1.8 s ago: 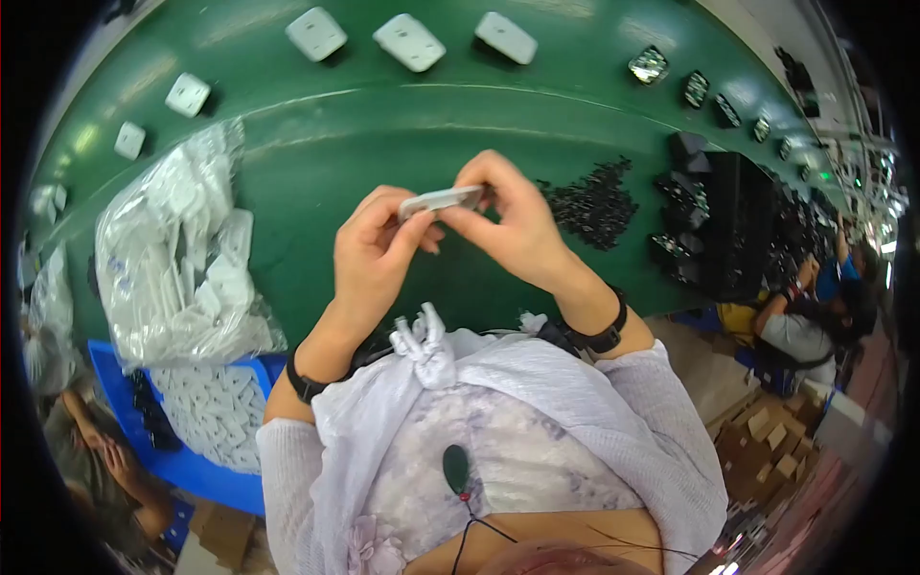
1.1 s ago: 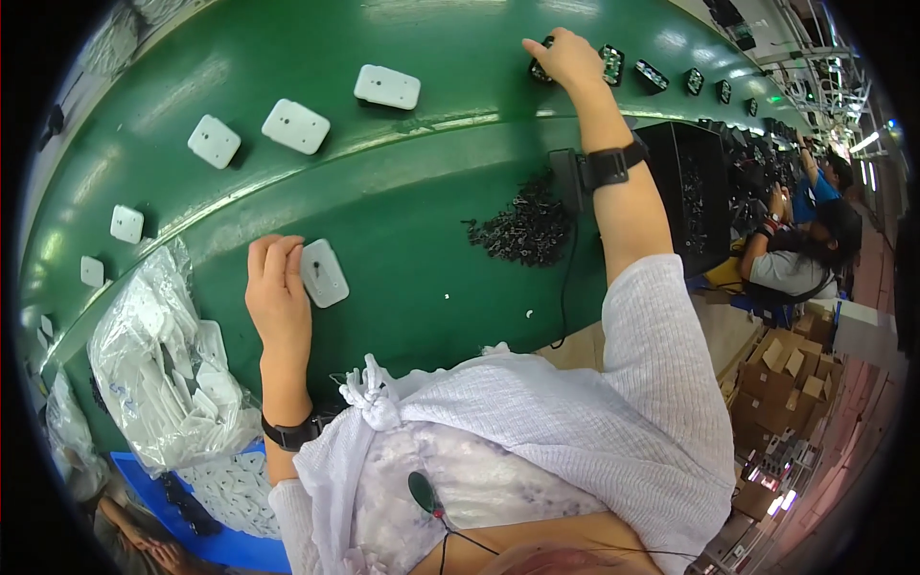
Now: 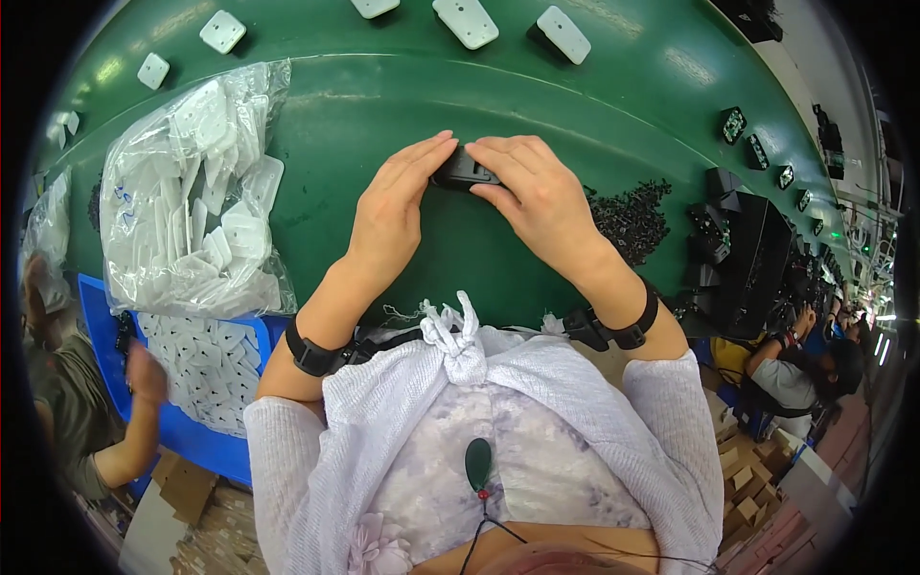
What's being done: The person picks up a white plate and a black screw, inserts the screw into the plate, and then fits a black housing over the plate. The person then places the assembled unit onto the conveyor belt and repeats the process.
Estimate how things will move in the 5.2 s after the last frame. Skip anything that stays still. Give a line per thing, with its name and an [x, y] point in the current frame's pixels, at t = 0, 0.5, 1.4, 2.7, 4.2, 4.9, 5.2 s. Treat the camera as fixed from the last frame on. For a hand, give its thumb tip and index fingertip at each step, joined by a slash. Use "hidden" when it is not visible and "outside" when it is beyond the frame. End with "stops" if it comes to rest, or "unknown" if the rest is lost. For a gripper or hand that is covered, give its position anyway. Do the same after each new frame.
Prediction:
white plastic plate: [457, 183] [454, 172] hidden [622, 86] [584, 53] stops
black housing: [469, 165] [478, 154] [469, 161] [610, 60] [568, 66] stops
white plastic plate: hidden hidden hidden hidden [370, 197] [456, 179] [468, 183]
left hand: [419, 177]/[452, 142] [413, 176]/[442, 138] [418, 191]/[450, 149] [231, 181]/[227, 170] [374, 212]/[365, 171] [432, 181]/[448, 153] [442, 178]/[462, 150]
right hand: [483, 188]/[477, 149] [498, 177]/[493, 136] [485, 187]/[473, 148] [626, 78]/[622, 44] [661, 211]/[681, 198] [638, 193]/[644, 188] [647, 181]/[648, 171]

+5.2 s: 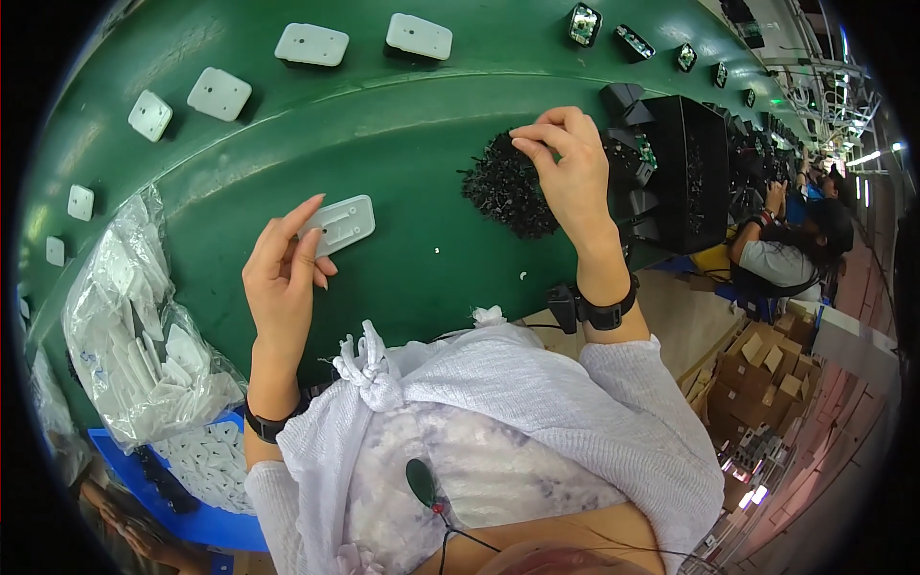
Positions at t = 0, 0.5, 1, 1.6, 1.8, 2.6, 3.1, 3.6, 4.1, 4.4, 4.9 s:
white plastic plate: [338, 226] [374, 226] [373, 257] [349, 210] [345, 217] [303, 242] [251, 237] [286, 216] [308, 254] [298, 251] hidden
small black screw: [510, 137] [388, 207] [355, 229] [346, 229] [333, 231] [293, 238] [246, 233] [284, 212] hidden hidden hidden
black housing: hidden hidden hidden hidden hidden hidden [564, 105] [414, 170] [310, 235] [308, 227] [308, 234]
left hand: [313, 233]/[318, 199] [365, 224]/[375, 203] [351, 246]/[351, 228] [341, 240]/[342, 233] [337, 241]/[337, 243] [261, 232]/[271, 213] [267, 238]/[226, 221] [288, 248]/[266, 205] [284, 262]/[290, 217] [271, 261]/[274, 216] [280, 264]/[287, 218]
right hand: [528, 134]/[525, 123] [403, 206]/[392, 170] [373, 227]/[367, 219] [360, 227]/[370, 223] [356, 234]/[367, 227] [480, 171]/[477, 133] [545, 117]/[560, 92] [428, 180]/[404, 144] [330, 243]/[306, 219] stops

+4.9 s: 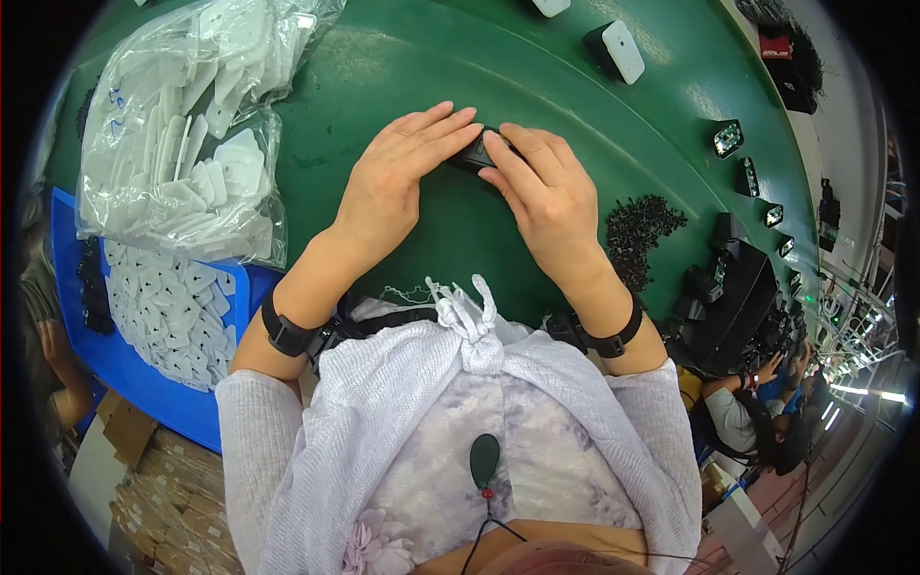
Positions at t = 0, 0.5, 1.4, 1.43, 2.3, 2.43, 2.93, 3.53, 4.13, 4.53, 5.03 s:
white plastic plate: hidden hidden [522, 187] [524, 191] [511, 171] [511, 199] [492, 189] [495, 181] [496, 181] [495, 180] [504, 182]
black housing: [477, 151] [493, 152] [507, 143] [508, 147] [511, 123] [505, 155] [519, 167] [555, 153] [549, 140] [561, 154] [486, 178]
left hand: [423, 154]/[473, 123] [437, 176]/[474, 130] [509, 167]/[499, 143] [510, 171]/[498, 150] [485, 156]/[484, 151] [490, 180]/[479, 141] [468, 204]/[472, 130] [462, 195]/[483, 141] [462, 192]/[481, 154] [460, 190]/[478, 153] [442, 190]/[478, 143]
right hand: [493, 172]/[492, 137] [495, 175]/[489, 140] [547, 162]/[521, 112] [552, 163]/[518, 118] [537, 174]/[528, 117] [528, 177]/[533, 114] [522, 194]/[541, 143] [529, 189]/[532, 172] [516, 185]/[512, 174] [560, 175]/[576, 135] [500, 202]/[502, 162]

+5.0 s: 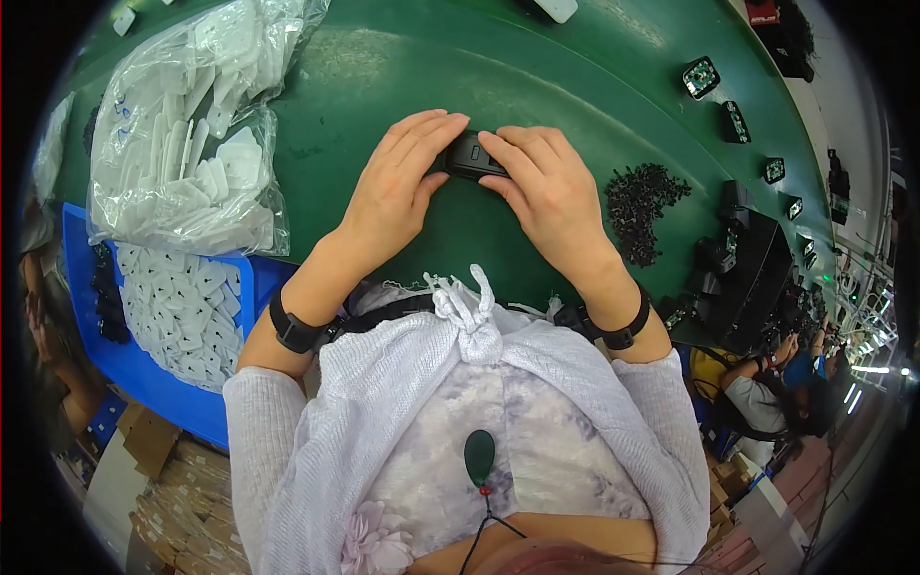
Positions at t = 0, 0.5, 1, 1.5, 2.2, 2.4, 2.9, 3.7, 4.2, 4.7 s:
white plastic plate: [491, 154] [500, 154] [509, 153] [510, 156] [640, 53] [617, 21] outside stops
black housing: [476, 155] [484, 155] [495, 123] [494, 124] [645, 23] outside [567, 3] stops
white plastic plate: hidden hidden hidden hidden hidden hidden hidden [210, 122] [254, 127] [334, 122]
small black screw: hidden hidden hidden hidden hidden hidden hidden [649, 168] [645, 166] [541, 147]
left hand: [435, 172]/[464, 121] [451, 180]/[469, 124] [485, 162]/[472, 153] [493, 167]/[485, 166] [267, 92]/[258, 76] [239, 101]/[221, 80] [220, 109]/[216, 91] [171, 129]/[174, 121] [256, 143]/[234, 115] [309, 126]/[344, 82]
right hand: [493, 179]/[489, 138] [493, 176]/[489, 132] [510, 148]/[512, 93] [518, 147]/[516, 97] [630, 50]/[639, 25] [611, 10]/outside [644, 21]/[654, 10] [653, 172]/[665, 174] [653, 166]/[658, 170] [551, 152]/[547, 143]

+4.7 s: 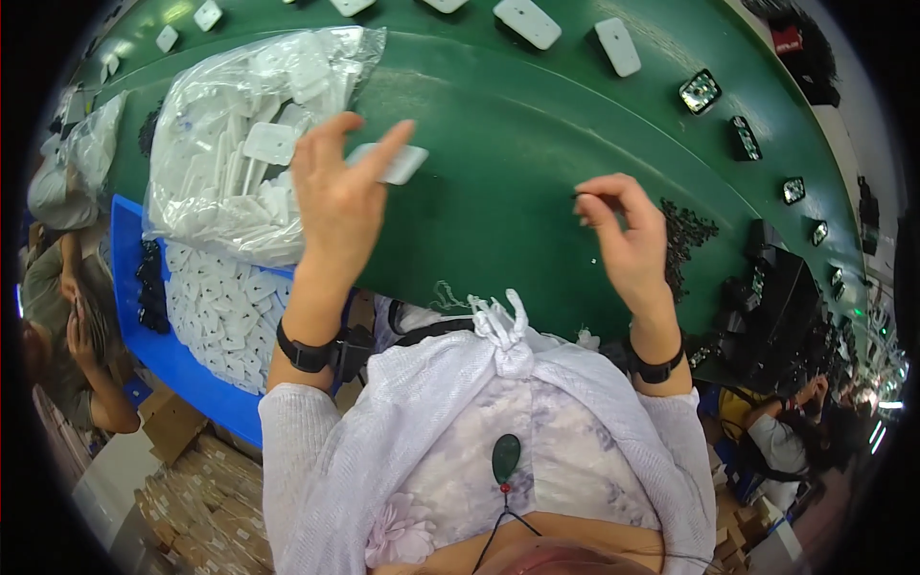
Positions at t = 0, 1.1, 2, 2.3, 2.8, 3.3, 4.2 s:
white plastic plate: [390, 162] [497, 196] [534, 189] [550, 202] [545, 176] [537, 186] [507, 165]
small black screw: [576, 194] [562, 199] [544, 180] [557, 175] [529, 186] [528, 195] [502, 157]
black housing: [699, 92] [699, 92] [699, 92] [699, 92] [699, 92] [699, 92] [672, 77]
left hand: [366, 165]/[399, 127] [473, 201]/[503, 179] [513, 200]/[505, 192] [537, 205]/[532, 192] [515, 184]/[528, 186] [517, 192]/[520, 194] [503, 144]/[501, 127]
right hand: [585, 198]/[582, 190] [571, 205]/[573, 201] [550, 193]/[559, 186] [566, 182]/[571, 175] [543, 196]/[553, 191] [556, 195]/[581, 175] [663, 59]/[686, 65]

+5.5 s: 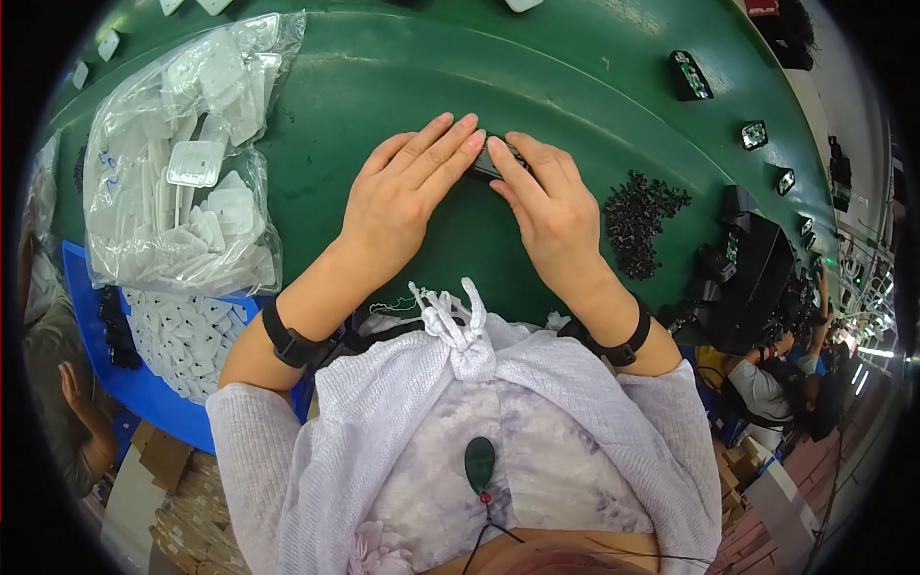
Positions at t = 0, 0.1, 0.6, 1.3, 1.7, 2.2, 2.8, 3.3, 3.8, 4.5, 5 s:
white plastic plate: hidden hidden [519, 170] [580, 34] stops
black housing: [490, 158] [498, 159] [499, 140] [564, 38] [560, 45] stops
white plastic plate: [195, 162] [195, 162] [195, 162] [203, 164] [181, 188] [449, 189] [528, 197] [520, 181] [540, 180] [548, 241] [435, 165]
small black screw: hidden hidden hidden hidden hidden hidden [531, 206] [512, 182] [525, 189] [531, 242] [433, 154]
black housing: [690, 75] [690, 75] [690, 75] [690, 75] [690, 75] [690, 75] [690, 75] [690, 75] [690, 75] [690, 75] [654, 46]
left hand: [436, 174]/[479, 133] [452, 165]/[482, 123] [496, 169]/[494, 152] [194, 190]/[207, 135] [179, 194]/[177, 168] [424, 179]/[425, 146] [513, 204]/[536, 192] [507, 183]/[511, 171] [516, 196]/[519, 190] [524, 240]/[531, 235] [427, 132]/[427, 117]
right hand: [504, 184]/[497, 142] [509, 170]/[503, 129] [524, 152]/[528, 98] [568, 29]/[552, 11] [648, 88]/[651, 74] [628, 167]/[635, 160] [541, 212]/[547, 186] [531, 199]/[540, 194] [533, 193]/[541, 198] [538, 250]/[565, 249] [618, 46]/[644, 27]

